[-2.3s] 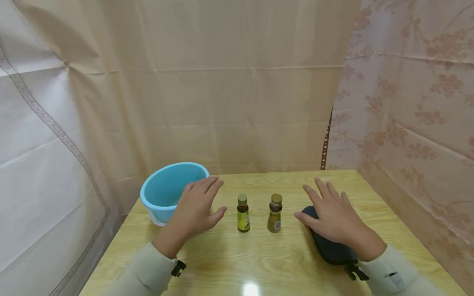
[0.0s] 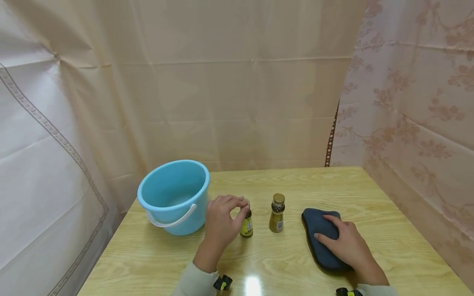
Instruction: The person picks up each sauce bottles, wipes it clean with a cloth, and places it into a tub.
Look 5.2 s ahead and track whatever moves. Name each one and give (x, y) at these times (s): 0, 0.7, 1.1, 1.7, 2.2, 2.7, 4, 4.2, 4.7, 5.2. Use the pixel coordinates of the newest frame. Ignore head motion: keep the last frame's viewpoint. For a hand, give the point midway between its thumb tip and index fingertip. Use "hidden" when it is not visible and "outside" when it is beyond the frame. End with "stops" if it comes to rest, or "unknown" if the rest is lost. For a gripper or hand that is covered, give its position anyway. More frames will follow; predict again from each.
small dark sauce bottle with yellow-green label: (247, 221) (247, 225) (247, 229) (247, 232) (247, 233) (245, 233) (249, 239) stops
dark blue cloth pad: (327, 238) (327, 238) (327, 238) (328, 239) (325, 240) (325, 240) (281, 243) (277, 240) (272, 245) (272, 247)
left hand: (249, 205) (250, 210) (250, 214) (250, 218) (249, 217) (248, 217) (252, 224) stops
right hand: (320, 223) (322, 226) (322, 227) (320, 227) (319, 230) (320, 228) (276, 229) (272, 226) (269, 231) (267, 233)

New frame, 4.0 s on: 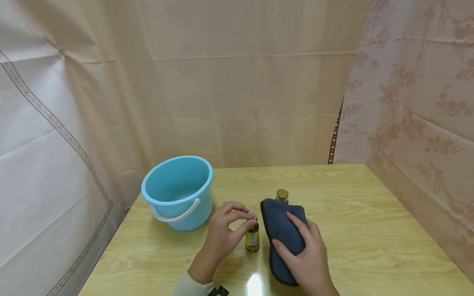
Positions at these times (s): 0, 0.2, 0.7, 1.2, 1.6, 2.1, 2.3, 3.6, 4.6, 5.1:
dark blue cloth pad: (285, 238) (281, 235) (276, 241) (276, 243) (275, 246) (277, 249) (277, 251) (278, 247) (274, 235) (274, 239)
right hand: (280, 224) (276, 222) (272, 227) (270, 229) (269, 231) (268, 234) (268, 237) (270, 233) (268, 224) (264, 228)

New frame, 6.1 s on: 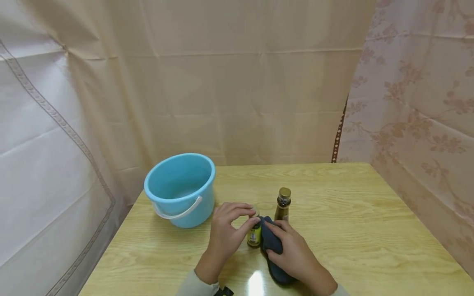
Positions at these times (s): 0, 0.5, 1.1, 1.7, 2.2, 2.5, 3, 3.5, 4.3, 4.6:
dark blue cloth pad: (276, 250) (276, 244) (276, 240) (276, 244) (277, 249) (277, 250) (277, 248) (277, 241) (277, 245) (277, 247)

